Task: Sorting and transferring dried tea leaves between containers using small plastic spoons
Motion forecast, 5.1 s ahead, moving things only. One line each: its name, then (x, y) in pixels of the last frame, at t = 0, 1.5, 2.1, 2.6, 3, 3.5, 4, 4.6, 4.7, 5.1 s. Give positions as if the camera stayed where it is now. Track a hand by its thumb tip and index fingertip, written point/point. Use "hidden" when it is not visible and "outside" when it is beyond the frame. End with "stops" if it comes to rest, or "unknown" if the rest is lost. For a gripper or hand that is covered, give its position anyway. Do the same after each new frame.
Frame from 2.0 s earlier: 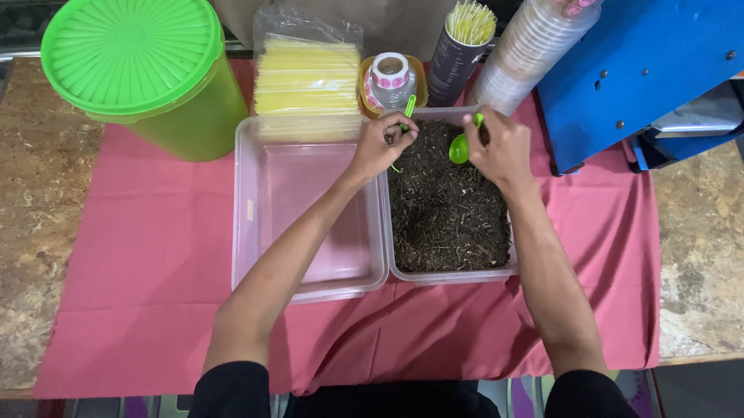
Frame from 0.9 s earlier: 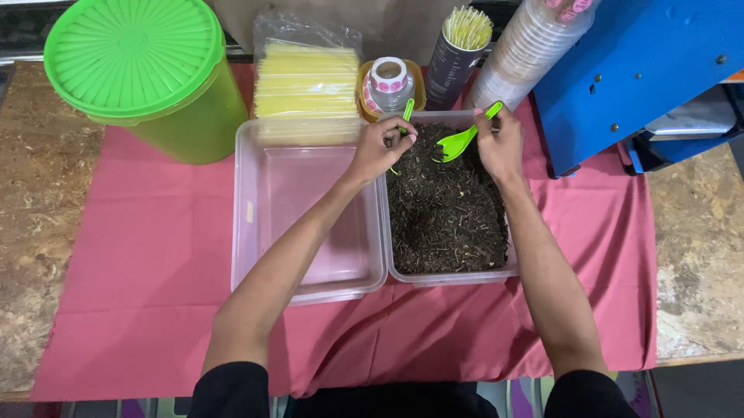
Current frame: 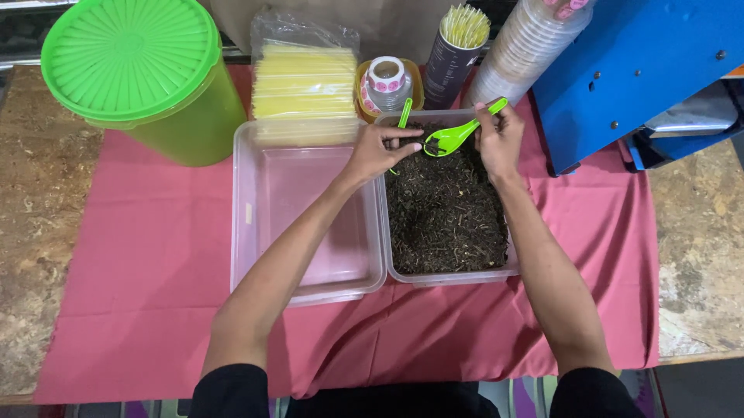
green plastic spoon: (462, 132) (454, 133) (450, 137) (446, 136) (445, 138) (448, 134) (471, 123) (472, 135) (469, 139) (465, 135)
long thin dark stem: hidden hidden (350, 156) (324, 189) (327, 192) (333, 186) stops
left hand: (414, 147)/(421, 131) (403, 143)/(409, 137) (350, 147)/(355, 142) (327, 179)/(334, 175) (323, 185)/(331, 180) (347, 172)/(350, 165) (408, 142)/(412, 136) stops
right hand: (480, 105)/(478, 115) (467, 111)/(469, 120) (464, 112)/(465, 122) (461, 113)/(461, 122) (459, 114)/(460, 121) (458, 115)/(460, 123) (481, 105)/(483, 114) (475, 115)/(482, 124) (472, 119)/(478, 128) (471, 116)/(471, 123)

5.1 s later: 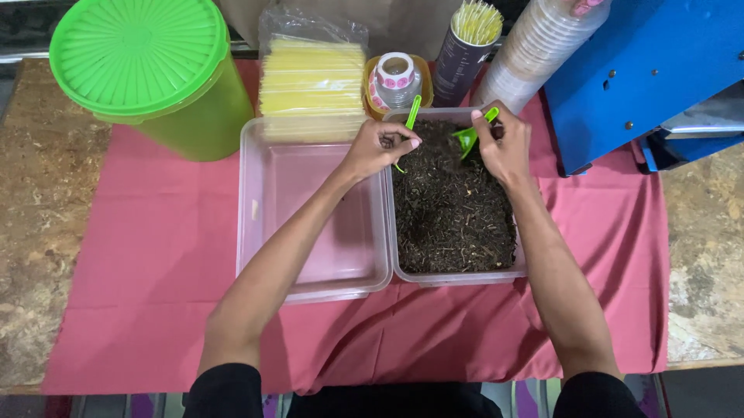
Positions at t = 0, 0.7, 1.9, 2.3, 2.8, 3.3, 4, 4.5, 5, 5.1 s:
green plastic spoon: (472, 135) (488, 121) (481, 152) (480, 161) (469, 154) (468, 143) (463, 150) stops
left hand: (416, 143)/(421, 137) (418, 128)/(423, 125) (416, 132)/(423, 131) (419, 133)/(424, 130) (417, 131)/(423, 130) (420, 142)/(425, 138) stops
right hand: (479, 115)/(479, 122) (484, 114)/(490, 113) (494, 112)/(503, 122) (489, 124)/(497, 131) (479, 118)/(484, 131) (483, 112)/(478, 126) (468, 120)/(466, 136) stops

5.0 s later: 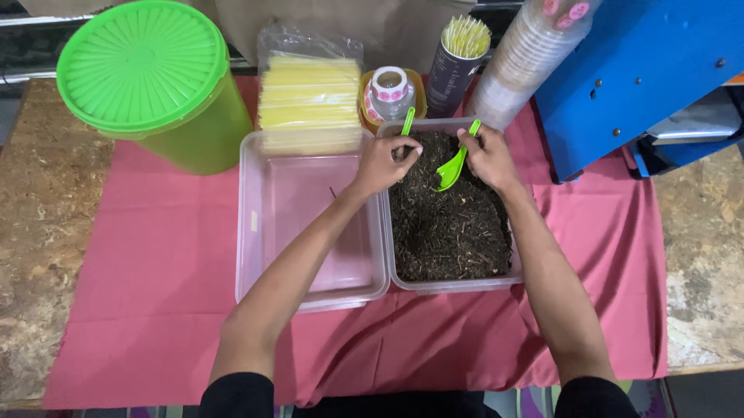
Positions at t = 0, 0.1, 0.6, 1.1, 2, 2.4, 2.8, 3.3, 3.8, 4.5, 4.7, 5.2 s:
green plastic spoon: (458, 159) (458, 159) (463, 150) (466, 132) (458, 165) (463, 161) (457, 163) (461, 152) (466, 144) stops
left hand: (417, 152)/(421, 147) (417, 152)/(421, 148) (417, 152)/(421, 147) (417, 152)/(421, 148) (418, 154)/(421, 150) (418, 154)/(421, 151) (418, 154)/(421, 149) (420, 162)/(428, 151) (425, 166)/(434, 159) (424, 165)/(432, 163) (425, 167)/(433, 167) (419, 158)/(429, 154)
right hand: (462, 131)/(460, 147) (462, 130)/(460, 145) (476, 121)/(470, 135) (483, 115)/(478, 125) (467, 127)/(470, 142) (475, 123)/(482, 142) (465, 127)/(471, 138) (478, 118)/(472, 133) (488, 114)/(478, 129) stops

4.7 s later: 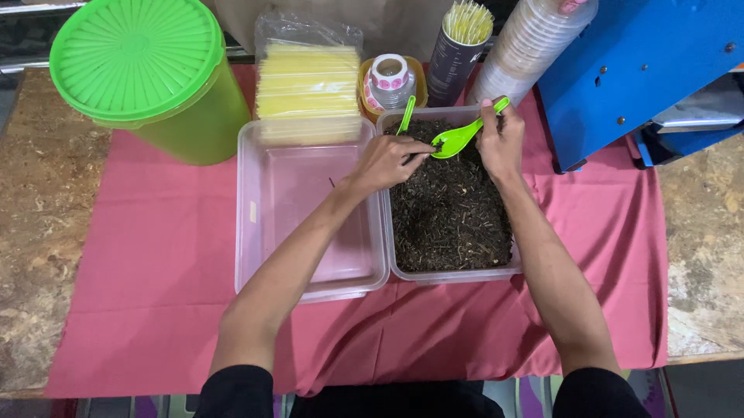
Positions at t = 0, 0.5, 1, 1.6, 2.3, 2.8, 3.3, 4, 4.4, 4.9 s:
green plastic spoon: (466, 134) (466, 132) (463, 116) (464, 116) (459, 121) (458, 123) (462, 122) (471, 118) (495, 114) (473, 140)
short thin reddish-brown stem: hidden hidden hidden (400, 125) (335, 169) (337, 183) stops
left hand: (426, 157)/(433, 156) (420, 147)/(429, 143) (412, 132)/(414, 124) (409, 132)/(410, 125) (339, 163)/(341, 162) (335, 179)/(336, 174) (341, 171)/(345, 163) (424, 149)/(428, 145) (424, 150)/(430, 146) (423, 141)/(428, 136)
right hand: (490, 102)/(481, 117) (490, 102)/(484, 115) (469, 109)/(468, 113) (478, 106)/(474, 111) (474, 106)/(469, 113) (474, 105)/(469, 113) (478, 105)/(473, 112) (485, 101)/(484, 111) (492, 102)/(497, 108) (476, 112)/(482, 125)

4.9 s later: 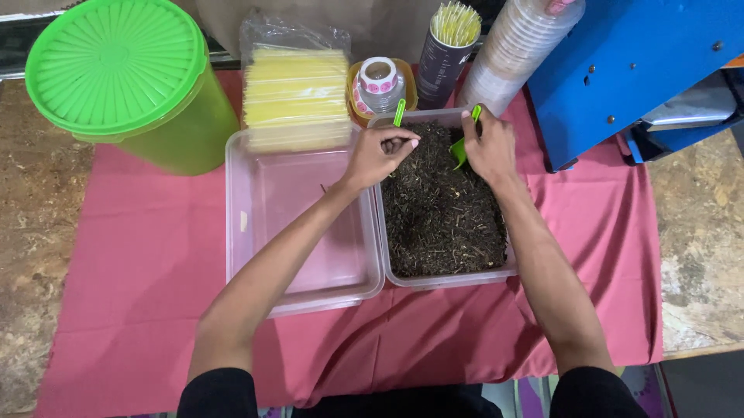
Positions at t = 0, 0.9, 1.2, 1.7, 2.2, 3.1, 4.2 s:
green plastic spoon: (464, 143) (479, 135) (469, 137) (464, 139) (460, 130) (455, 125) (458, 117)
right hand: (465, 114)/(472, 127) (477, 117)/(485, 117) (470, 113)/(475, 119) (474, 111)/(471, 128) (480, 104)/(471, 121) (476, 104)/(465, 117) (461, 111)/(461, 113)

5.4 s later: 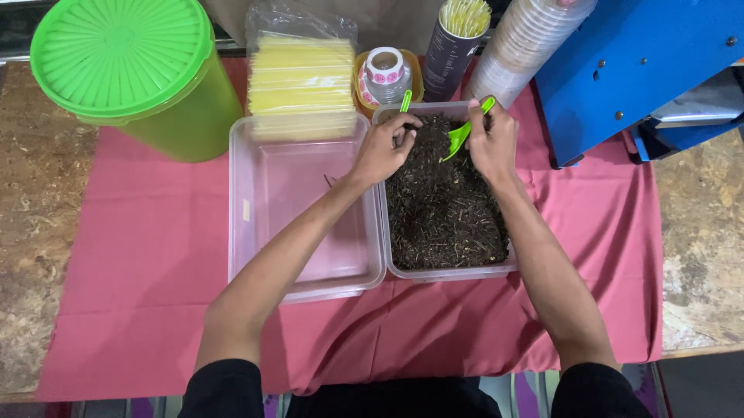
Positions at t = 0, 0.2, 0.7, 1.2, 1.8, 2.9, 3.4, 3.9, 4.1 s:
green plastic spoon: (464, 131) (460, 125) (477, 116) (484, 126) (465, 131) (422, 182) (457, 142) (433, 131) (436, 129)
left hand: (411, 133)/(422, 126) (409, 132)/(423, 122) (409, 135)/(421, 126) (411, 135)/(421, 131) (403, 123)/(420, 115) (405, 127)/(419, 120) (404, 125)/(417, 116) (384, 124)/(393, 128) (385, 123)/(396, 128)
right hand: (478, 105)/(471, 122) (470, 104)/(464, 121) (487, 96)/(489, 102) (494, 95)/(498, 108) (476, 116)/(464, 120) (426, 180)/(420, 182) (462, 128)/(458, 128) (443, 124)/(433, 120) (444, 120)/(436, 119)

